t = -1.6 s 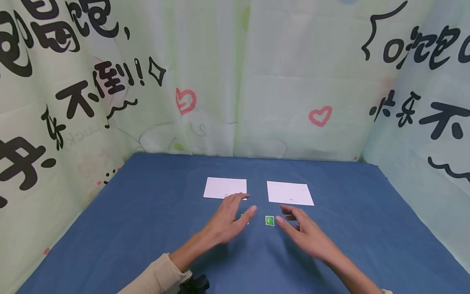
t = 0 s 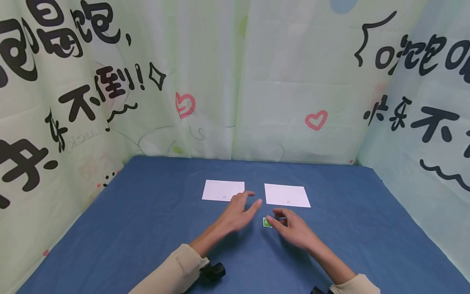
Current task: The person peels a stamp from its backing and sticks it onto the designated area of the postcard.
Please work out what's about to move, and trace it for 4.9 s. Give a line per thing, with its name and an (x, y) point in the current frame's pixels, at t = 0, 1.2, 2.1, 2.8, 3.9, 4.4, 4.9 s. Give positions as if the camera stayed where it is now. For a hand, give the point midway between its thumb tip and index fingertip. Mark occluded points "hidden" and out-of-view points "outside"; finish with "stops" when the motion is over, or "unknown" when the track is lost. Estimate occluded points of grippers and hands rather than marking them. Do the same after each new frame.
left hand: (263, 196) (267, 196) (272, 196) stops
right hand: (275, 213) (273, 218) (273, 218) (273, 219) (273, 222) stops

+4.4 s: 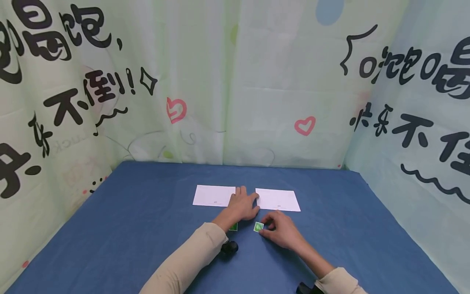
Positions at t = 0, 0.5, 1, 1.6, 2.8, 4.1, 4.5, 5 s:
green postage stamp: (258, 227) (259, 227) (259, 228) (260, 228) (259, 226) (257, 199) (257, 194) (260, 186)
left hand: (264, 201) (264, 201) (264, 201) (264, 200) (264, 196) (255, 184) stops
right hand: (267, 226) (268, 225) (268, 226) (270, 225) (269, 222) (267, 198) (268, 192) (271, 187)

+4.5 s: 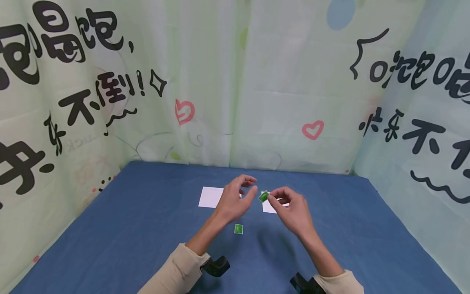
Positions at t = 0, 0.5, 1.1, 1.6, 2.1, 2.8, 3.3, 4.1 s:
green postage stamp: (264, 197) (267, 189) (270, 186) (271, 183) (269, 185) stops
left hand: (263, 184) (264, 184) (269, 188) stops
right hand: (274, 196) (277, 190) (280, 187) (283, 184) (279, 187) (274, 192) stops

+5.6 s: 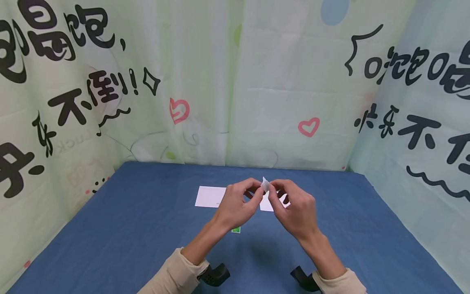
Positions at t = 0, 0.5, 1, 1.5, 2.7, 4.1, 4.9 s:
white stamp backing paper: (266, 185) (269, 185) (272, 181) (271, 183) (267, 234) stops

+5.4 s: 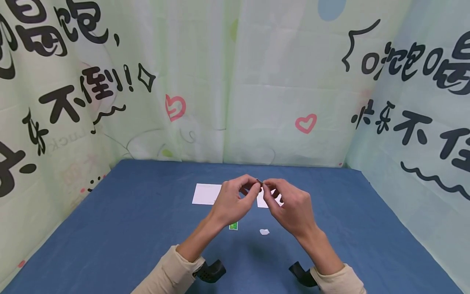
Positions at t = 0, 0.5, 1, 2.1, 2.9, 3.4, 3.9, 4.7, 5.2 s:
green postage stamp: (260, 182) (262, 181) (271, 176) (279, 178) (279, 188) (283, 191) (282, 194) (289, 196) (290, 195)
right hand: (270, 186) (274, 184) (281, 180) (290, 182) (289, 189) (292, 192) (292, 195) (299, 195) (299, 194)

